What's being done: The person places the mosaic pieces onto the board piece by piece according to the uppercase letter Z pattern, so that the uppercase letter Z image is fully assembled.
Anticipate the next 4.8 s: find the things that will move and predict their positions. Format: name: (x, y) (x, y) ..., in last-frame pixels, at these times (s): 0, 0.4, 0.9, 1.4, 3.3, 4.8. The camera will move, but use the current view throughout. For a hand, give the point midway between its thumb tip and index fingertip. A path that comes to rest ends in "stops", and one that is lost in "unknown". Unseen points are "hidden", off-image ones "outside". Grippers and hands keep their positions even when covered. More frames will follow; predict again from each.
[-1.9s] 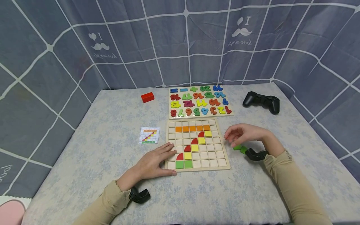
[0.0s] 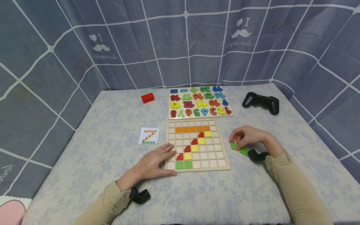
green square mosaic tile: (234, 146) (226, 143) (201, 155) (197, 164) stops
green square mosaic tile: hidden hidden (251, 132) (251, 132) (252, 133) (220, 144)
right hand: (232, 146) (226, 144) (200, 154) (195, 164) (245, 127) (220, 143)

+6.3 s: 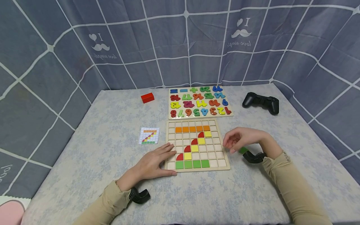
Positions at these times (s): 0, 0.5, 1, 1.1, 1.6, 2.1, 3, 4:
right hand: (226, 149) (236, 144) (239, 144) (239, 144) (241, 146) (241, 148) (238, 149) unknown

